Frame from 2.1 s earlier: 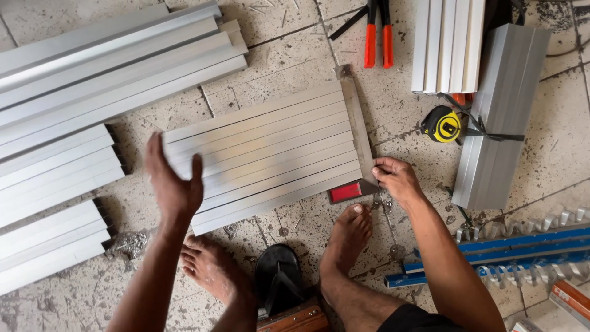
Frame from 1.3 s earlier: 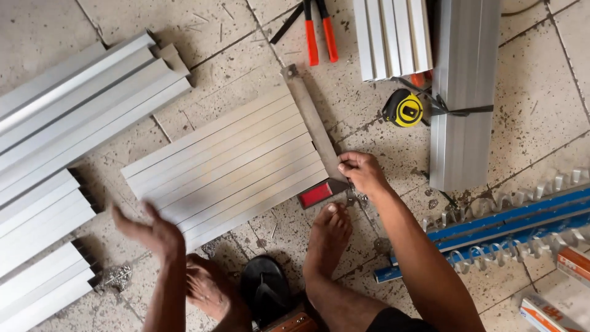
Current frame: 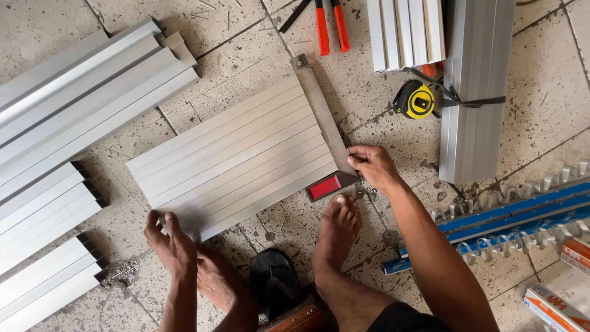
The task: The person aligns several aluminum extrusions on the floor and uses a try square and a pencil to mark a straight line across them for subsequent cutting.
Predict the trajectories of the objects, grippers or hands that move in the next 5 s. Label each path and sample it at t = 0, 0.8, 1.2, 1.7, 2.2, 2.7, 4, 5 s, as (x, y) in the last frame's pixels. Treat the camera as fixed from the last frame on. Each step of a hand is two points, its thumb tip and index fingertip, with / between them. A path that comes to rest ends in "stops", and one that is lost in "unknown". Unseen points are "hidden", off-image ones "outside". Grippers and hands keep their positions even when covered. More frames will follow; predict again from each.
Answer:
left hand: (169, 211)/(158, 209) (231, 178)/(202, 144) (289, 186)/(279, 146) (291, 190)/(282, 147) (233, 137)/(198, 109) (260, 199)/(229, 122) (245, 160)/(195, 133) (161, 210)/(151, 220)

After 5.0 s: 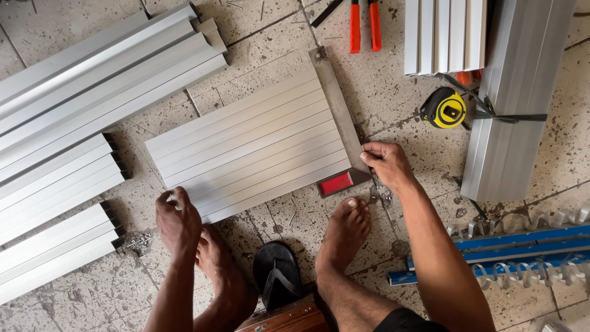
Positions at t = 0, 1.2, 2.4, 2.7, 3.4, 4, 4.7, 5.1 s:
set of short aluminum extrusions: (249, 146) (251, 148) (245, 155) (237, 155) (263, 139) (266, 141) (258, 142) (255, 141)
left hand: (178, 188)/(168, 197) (258, 152)/(223, 107) (251, 159)/(222, 109) (181, 157)/(153, 90) (261, 187)/(242, 115) (263, 187)/(243, 114) (262, 188)/(244, 115) (261, 185)/(238, 111)

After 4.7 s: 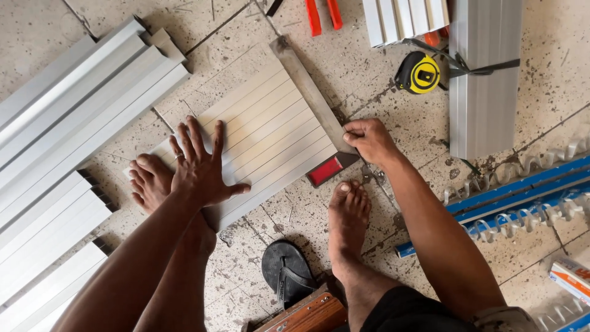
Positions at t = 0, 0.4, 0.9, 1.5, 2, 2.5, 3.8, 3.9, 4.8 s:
try square with red handle: (316, 107) (319, 106) (321, 107) (236, 166) (224, 173) (224, 169) stops
set of short aluminum extrusions: (240, 148) (237, 147) (230, 152) (208, 167) (215, 165) (218, 160) stops
left hand: (255, 193)/(220, 123) (253, 190)/(213, 120) (242, 187)/(194, 115) (207, 189)/(174, 146) (231, 192)/(191, 145) (237, 195)/(192, 140) stops
right hand: (346, 137)/(344, 131) (349, 136)/(345, 132) (349, 137)/(351, 130) (261, 196)/(263, 190) (261, 222)/(263, 217) (257, 225)/(253, 220) stops

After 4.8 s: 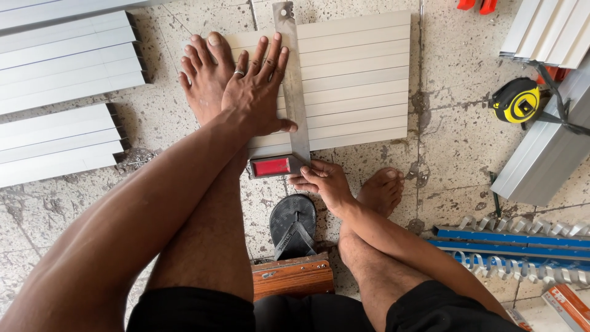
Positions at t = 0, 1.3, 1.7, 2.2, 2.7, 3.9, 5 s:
try square with red handle: (295, 98) (295, 106) (295, 103) (295, 102) (295, 103) (291, 111) (473, 118)
green pencil: (496, 201) (491, 183) (454, 137) (307, 65) (316, 142) (477, 171) hidden
set of short aluminum extrusions: (312, 87) (307, 89) (304, 89) (303, 88) (307, 91) (316, 99) (306, 109)
left hand: (298, 131)/(287, 47) (306, 129)/(290, 46) (300, 135)/(285, 53) (297, 135)/(283, 53) (297, 134)/(287, 51) (305, 137)/(274, 42) (147, 205)/(132, 182)
right hand: (301, 170)/(295, 163) (487, 188)/(496, 185) (444, 138)/(452, 134) (309, 88)/(303, 73) (322, 166)/(316, 146) (301, 176)/(298, 176) (475, 150)/(483, 157)

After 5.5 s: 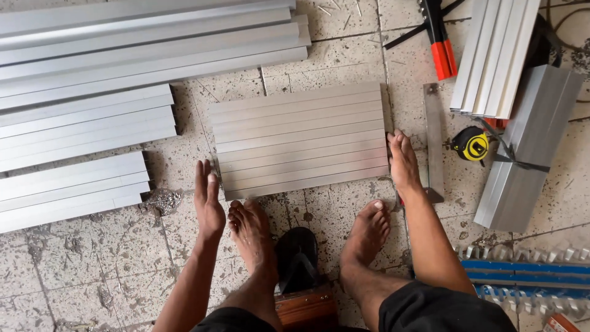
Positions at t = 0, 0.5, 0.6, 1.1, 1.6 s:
set of short aluminum extrusions: (300, 140) (301, 149) (301, 149) (295, 116) (296, 112)
left hand: (211, 173)/(199, 158) (212, 175)/(206, 161) (211, 175)/(206, 162) (211, 125)/(200, 119) (210, 119)/(205, 108)
right hand: (400, 131)/(396, 132) (396, 133)/(395, 131) (398, 131)/(396, 130) (384, 85)/(386, 88) (390, 90)/(387, 84)

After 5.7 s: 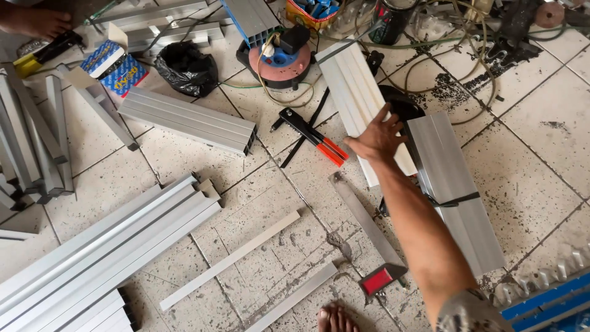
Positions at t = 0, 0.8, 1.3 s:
tied bundle of white aluminum extrusions: (364, 111) (250, 285) outside
left hand: (324, 310)/(334, 307) outside/(216, 250) outside/(241, 322)
right hand: (342, 138)/(391, 103) outside/(260, 276) outside/(223, 296)

